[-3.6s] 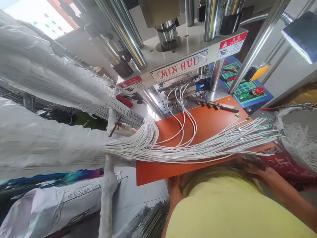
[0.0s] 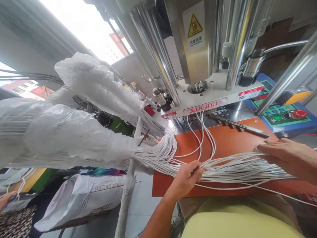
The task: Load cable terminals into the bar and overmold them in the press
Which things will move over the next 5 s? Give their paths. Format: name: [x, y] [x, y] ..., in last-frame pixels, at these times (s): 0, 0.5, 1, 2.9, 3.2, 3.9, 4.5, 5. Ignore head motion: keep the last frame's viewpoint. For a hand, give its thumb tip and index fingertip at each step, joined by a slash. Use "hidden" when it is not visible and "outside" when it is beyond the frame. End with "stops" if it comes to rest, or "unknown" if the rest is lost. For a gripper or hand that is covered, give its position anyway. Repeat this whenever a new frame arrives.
long metal terminal bar: [239, 126] [239, 126] [239, 126] [239, 126] [239, 126] [233, 128] [231, 132] [232, 133]
small bunch of white cables: [211, 163] [218, 188] [231, 193] [230, 175] [231, 173] [224, 169] stops
left hand: [204, 172]/[205, 176] [208, 194]/[204, 202] [270, 167]/[257, 158] [254, 150]/[244, 153] [258, 149]/[246, 151] [247, 142]/[240, 147] [245, 144]/[236, 143] [245, 144]/[235, 143]

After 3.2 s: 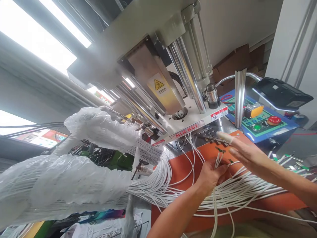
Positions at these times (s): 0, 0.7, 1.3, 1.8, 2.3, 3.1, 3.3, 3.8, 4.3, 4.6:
long metal terminal bar: [218, 140] [221, 142] [219, 146] stops
small bunch of white cables: [215, 195] [214, 190] [217, 189] [217, 190] [219, 189] [212, 185] stops
left hand: [231, 165]/[228, 167] [228, 157]/[225, 163] [228, 159]/[221, 159] [229, 159]/[221, 159] [230, 155]/[219, 158] [215, 148]/[214, 145] [214, 145]/[214, 145] [217, 153]/[218, 152] stops
right hand: [229, 152]/[219, 138] [238, 147]/[233, 146] [230, 153]/[230, 152] [230, 154]/[229, 153] [228, 156]/[229, 154] [222, 155]/[221, 148] [223, 155]/[222, 148] [223, 155]/[222, 149] [222, 154]/[222, 149] [223, 154]/[221, 147]

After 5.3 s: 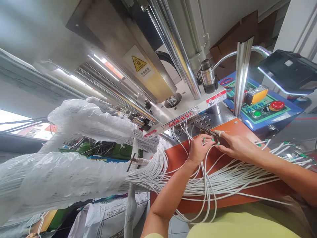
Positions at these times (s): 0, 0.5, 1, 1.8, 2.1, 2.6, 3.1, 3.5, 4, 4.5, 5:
small bunch of white cables: [205, 175] [202, 172] [200, 171] [201, 172] [201, 172] [201, 171] stops
left hand: [214, 142]/[212, 140] [196, 137]/[196, 133] [193, 137]/[193, 138] [197, 142]/[198, 140] [205, 141]/[205, 140] [208, 139]/[209, 139] [205, 139]/[204, 135] [194, 139]/[189, 137] [192, 135]/[191, 133] [201, 135]/[204, 136] [199, 135]/[204, 136]

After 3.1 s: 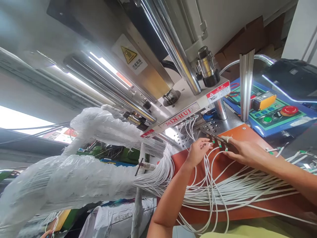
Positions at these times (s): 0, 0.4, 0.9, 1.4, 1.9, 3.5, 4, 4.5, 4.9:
long metal terminal bar: [222, 140] [222, 140] [222, 139] [222, 140] [222, 140] [229, 146] stops
small bunch of white cables: [209, 177] [208, 176] [206, 174] [207, 175] [208, 176] [213, 163] stops
small bunch of white cables: [190, 133] [190, 133] [190, 133] [190, 133] [190, 133] [190, 133] [195, 136] [195, 139] [194, 140]
left hand: [212, 145]/[211, 141] [200, 145]/[195, 143] [198, 141]/[198, 139] [208, 141]/[211, 141] [206, 141]/[210, 141] [183, 132]/[179, 132] [198, 131]/[190, 130] [197, 127]/[197, 131] [196, 125]/[197, 132]

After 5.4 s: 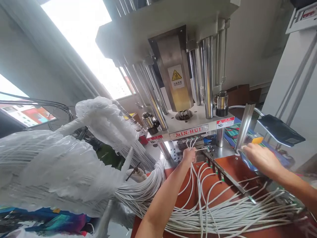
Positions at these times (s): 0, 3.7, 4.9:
long metal terminal bar: [227, 175] [217, 168] hidden
small bunch of white cables: [206, 185] [203, 194] [190, 166]
left hand: [196, 146]/[194, 152] [207, 165]/[209, 160] [184, 143]/[182, 139]
right hand: [247, 153]/[245, 157] [223, 181]/[220, 174] [196, 137]/[195, 135]

